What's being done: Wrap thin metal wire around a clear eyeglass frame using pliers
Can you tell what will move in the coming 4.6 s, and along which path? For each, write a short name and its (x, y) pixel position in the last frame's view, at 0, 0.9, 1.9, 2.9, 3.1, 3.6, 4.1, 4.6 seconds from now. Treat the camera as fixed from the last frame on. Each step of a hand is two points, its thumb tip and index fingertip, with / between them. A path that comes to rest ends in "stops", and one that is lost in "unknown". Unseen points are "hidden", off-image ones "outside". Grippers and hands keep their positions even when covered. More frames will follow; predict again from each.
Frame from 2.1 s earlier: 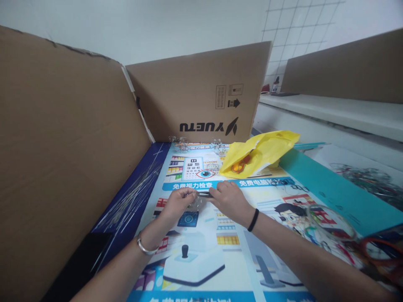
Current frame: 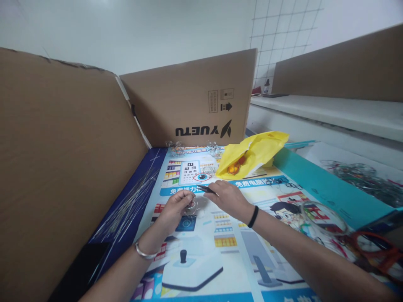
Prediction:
yellow-handled pliers: (207, 190) (205, 195) (204, 197) (204, 198) (204, 198) (207, 191) (206, 194) (206, 197)
right hand: (207, 194)/(211, 192) (206, 200)/(212, 195) (205, 202)/(212, 198) (205, 203)/(212, 200) (205, 204)/(212, 200) (206, 195)/(212, 195) (205, 198)/(213, 197) (206, 202)/(211, 199)

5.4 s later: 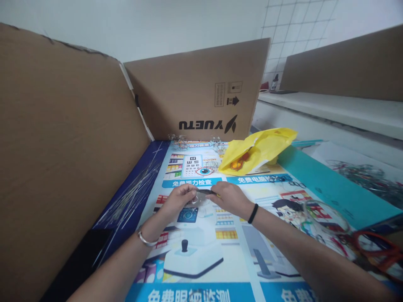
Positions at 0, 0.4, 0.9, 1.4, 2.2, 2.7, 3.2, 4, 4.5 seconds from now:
yellow-handled pliers: (208, 192) (207, 192) (202, 213) (194, 285) (212, 220) (212, 221) (215, 217) (218, 196) (215, 200)
silver wire frame: (196, 200) (194, 198) (183, 195) (189, 197) (195, 201) (197, 201) (195, 201) hidden hidden
bent thin wire strands: hidden outside outside outside (205, 235) (206, 234) stops
left hand: (197, 192)/(198, 192) (195, 190)/(198, 189) (184, 183)/(187, 185) (190, 187)/(194, 187) (195, 193)/(198, 193) (194, 193)/(198, 190) (188, 181)/(189, 187) (204, 206)/(204, 207) (204, 194)/(205, 197)
right hand: (209, 195)/(214, 195) (209, 196)/(216, 195) (202, 219)/(208, 213) (199, 268)/(209, 272) (217, 222)/(223, 216) (217, 223)/(222, 217) (217, 221)/(225, 213) (218, 204)/(223, 200) (208, 205)/(212, 208)

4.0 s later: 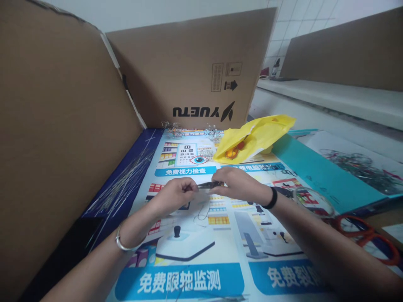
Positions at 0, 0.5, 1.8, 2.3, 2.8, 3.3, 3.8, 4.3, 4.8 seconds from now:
yellow-handled pliers: (212, 185) (208, 189) (198, 190) (200, 190) stops
short wire piece: (197, 188) (195, 185) (190, 180) (191, 180) stops
left hand: (197, 195)/(197, 196) (197, 183)/(198, 185) (185, 175)/(189, 177) (185, 175)/(189, 177) (189, 179)/(189, 179) (191, 177)/(187, 179) (192, 178)/(190, 179) (191, 180)/(191, 183) (191, 178)/(189, 180)
right hand: (211, 192)/(216, 188) (201, 194)/(205, 197) (199, 189)/(199, 209) (199, 189)/(200, 208) (197, 198)/(200, 208) (198, 199)/(205, 207) (198, 195)/(204, 207) (197, 200)/(202, 208) (197, 198)/(204, 207)

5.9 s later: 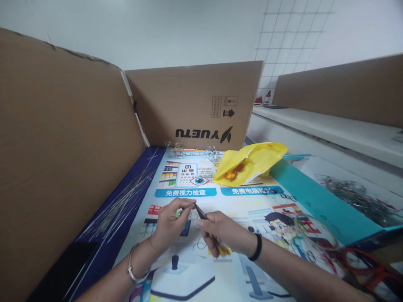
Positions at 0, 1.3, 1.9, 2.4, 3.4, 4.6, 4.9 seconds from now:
yellow-handled pliers: (202, 215) (205, 211) (202, 215) (200, 218) (201, 220) stops
short wire piece: (195, 204) (196, 200) (191, 203) (193, 206) (192, 209) (192, 210) (190, 213)
left hand: (190, 208)/(193, 206) (190, 198)/(191, 197) (188, 198)/(188, 201) (191, 202)/(192, 204) (192, 203)/(189, 206) (190, 205)/(189, 209) (191, 207)/(189, 213)
right hand: (199, 221)/(204, 234) (201, 221)/(208, 230) (200, 222)/(204, 237) (197, 224)/(201, 241) (198, 231)/(206, 242) (196, 231)/(204, 240) (199, 234)/(209, 242)

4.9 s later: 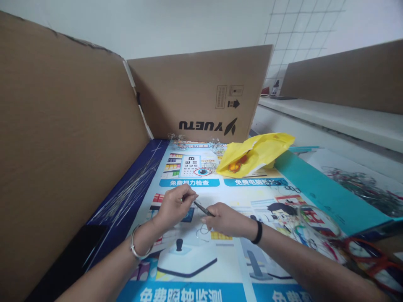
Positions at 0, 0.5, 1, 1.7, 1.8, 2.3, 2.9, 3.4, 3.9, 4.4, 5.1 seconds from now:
yellow-handled pliers: (205, 211) (210, 201) (209, 198) (206, 196) (207, 194) (206, 194) (206, 197) (207, 197) (211, 195) (209, 196) (209, 197)
left hand: (194, 195)/(193, 200) (192, 193)/(195, 195) (191, 188)/(192, 187) (187, 202)/(188, 197) (188, 200)/(189, 198) (189, 194)/(186, 199) (191, 197)/(188, 200) stops
right hand: (203, 220)/(212, 227) (208, 207)/(216, 212) (207, 203)/(214, 204) (206, 197)/(212, 197) (207, 196)/(212, 196) (208, 195)/(211, 195) (208, 196)/(212, 197) stops

